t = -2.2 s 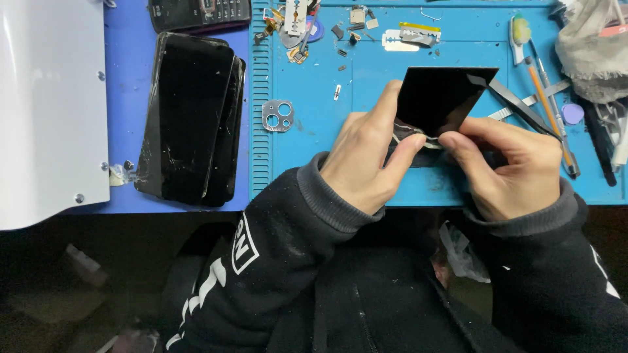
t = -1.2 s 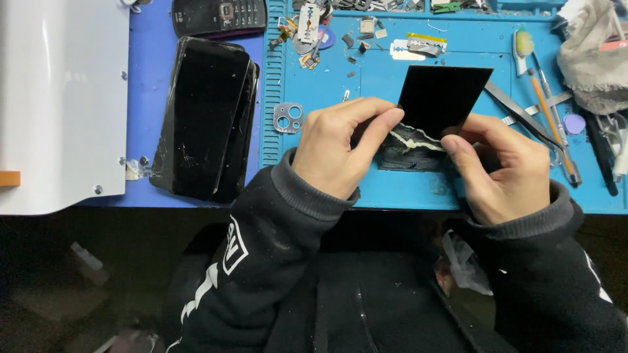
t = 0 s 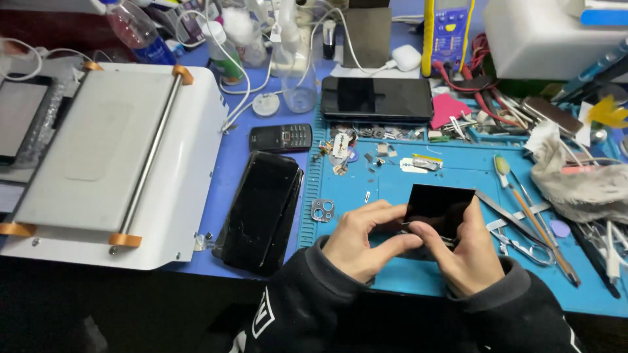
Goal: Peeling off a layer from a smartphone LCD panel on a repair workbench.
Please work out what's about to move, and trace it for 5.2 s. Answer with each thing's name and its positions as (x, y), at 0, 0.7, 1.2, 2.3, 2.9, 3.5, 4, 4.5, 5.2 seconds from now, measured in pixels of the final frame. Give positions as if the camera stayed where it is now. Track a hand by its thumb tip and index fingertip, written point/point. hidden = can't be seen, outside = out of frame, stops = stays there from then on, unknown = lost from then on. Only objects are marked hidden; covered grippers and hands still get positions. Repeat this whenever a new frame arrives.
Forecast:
right hand: (417, 229)/(435, 193) (421, 233)/(433, 198) (431, 230)/(439, 195) (430, 236)/(440, 185) (415, 246)/(433, 199) (422, 246)/(432, 206) (435, 242)/(435, 216) (438, 256)/(437, 226) (448, 254)/(445, 235)

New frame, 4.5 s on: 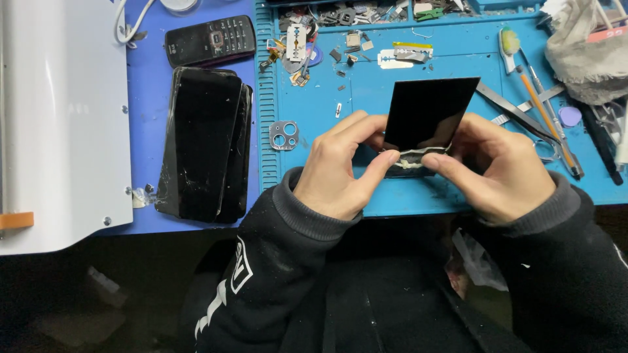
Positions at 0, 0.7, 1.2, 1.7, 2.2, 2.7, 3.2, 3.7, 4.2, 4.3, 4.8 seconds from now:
right hand: (429, 164)/(429, 127) (441, 159)/(438, 137) (451, 156)/(452, 134) (450, 152)/(452, 141) (455, 138)/(457, 132) (474, 123)/(465, 114) (450, 155)/(454, 148) (443, 150)/(446, 138) (442, 148)/(447, 137) (443, 154)/(446, 139) (443, 152)/(449, 144)

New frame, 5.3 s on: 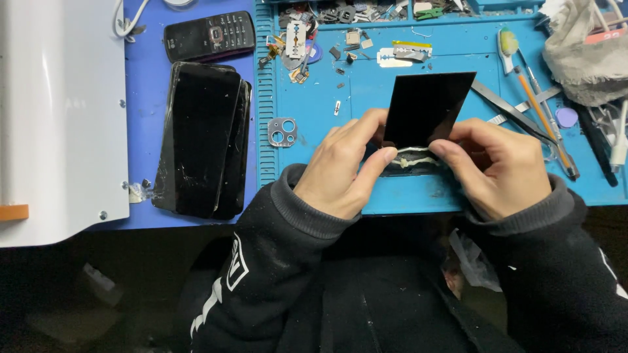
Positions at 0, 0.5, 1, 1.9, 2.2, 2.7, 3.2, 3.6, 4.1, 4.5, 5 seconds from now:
left hand: (392, 151)/(393, 124) (421, 154)/(387, 98) (429, 159)/(399, 100) (415, 155)/(392, 100) (411, 161)/(395, 105) stops
right hand: (441, 149)/(445, 141) (431, 170)/(435, 145) (435, 161)/(436, 143) (441, 168)/(433, 135) (443, 162)/(440, 133) (442, 163)/(440, 133) (446, 158)/(449, 138) (452, 151)/(455, 138) (444, 167)/(446, 155) (456, 145)/(454, 136) (504, 143)/(511, 147)

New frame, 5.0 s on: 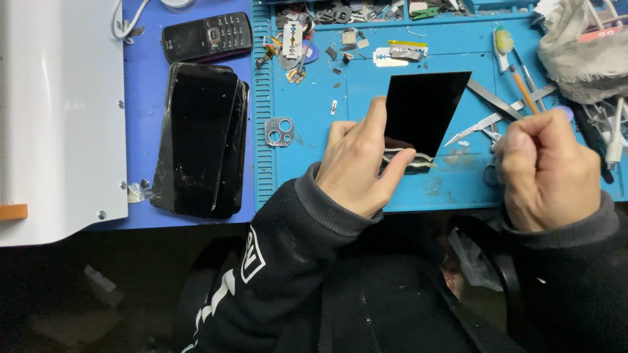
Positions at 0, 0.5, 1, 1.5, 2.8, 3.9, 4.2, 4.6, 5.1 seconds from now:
black smartphone LCD panel: (419, 118) (420, 121) (421, 121) (422, 120) (404, 97) (410, 96) (402, 95) (412, 109) (413, 109)
left hand: (409, 156)/(392, 105) (409, 158)/(394, 105) (410, 158)/(396, 107) (412, 152)/(405, 108) (406, 130)/(398, 94) (416, 126)/(410, 104) (412, 125)/(416, 139) (417, 117)/(420, 127) (420, 114)/(424, 126)
right hand: (504, 139)/(510, 143) (478, 101)/(481, 81) (536, 222)/(526, 212) (572, 263)/(576, 266) (454, 134)/(447, 108) (468, 101)/(473, 71) (493, 83)/(457, 77) (426, 144)/(440, 68) (443, 136)/(438, 74)

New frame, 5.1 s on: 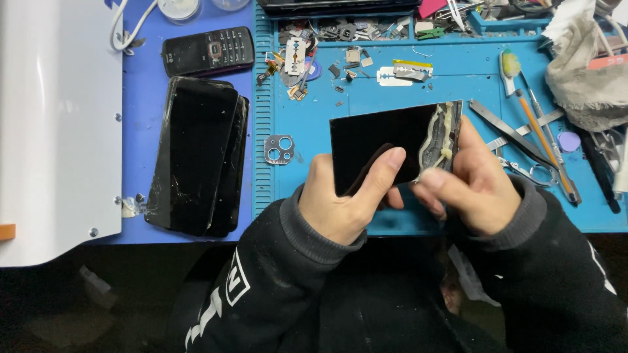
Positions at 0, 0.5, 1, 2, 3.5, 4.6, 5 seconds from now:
black smartphone LCD panel: (396, 146) (391, 147) (398, 146) (396, 148) (386, 141) (380, 138) (380, 140)
left hand: (399, 158)/(405, 167) (395, 154)/(401, 177) (396, 157)/(401, 173) (396, 157)/(400, 172) (383, 150)/(384, 164) (379, 149)/(380, 162) (378, 148)/(378, 164)
right hand: (425, 174)/(424, 108) (435, 174)/(416, 115) (421, 183)/(410, 128) (413, 179)/(412, 115) (412, 174)/(411, 123) (416, 160)/(407, 140) (410, 173)/(403, 140)

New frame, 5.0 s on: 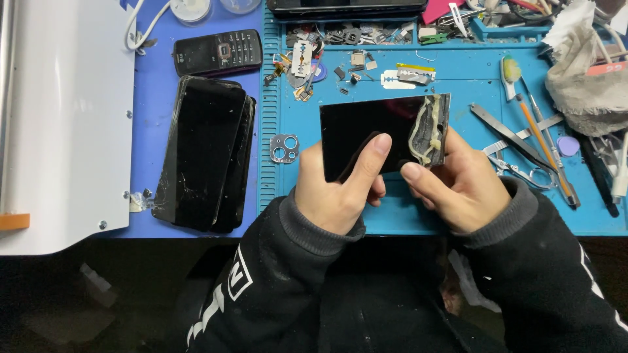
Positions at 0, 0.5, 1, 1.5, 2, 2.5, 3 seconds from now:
black smartphone LCD panel: (386, 136) (384, 137) (401, 149) (400, 149) (400, 149) (400, 150) (406, 156)
left hand: (385, 143)/(384, 160) (386, 145)/(387, 159) (399, 156)/(397, 164) (399, 157)/(397, 164) (399, 157)/(398, 166) (400, 159)/(400, 166) (404, 163)/(406, 169)
right hand: (414, 170)/(407, 138) (436, 162)/(408, 133) (420, 166)/(426, 117) (415, 170)/(427, 110) (436, 162)/(425, 111) (441, 163)/(430, 113) (450, 147)/(447, 136)

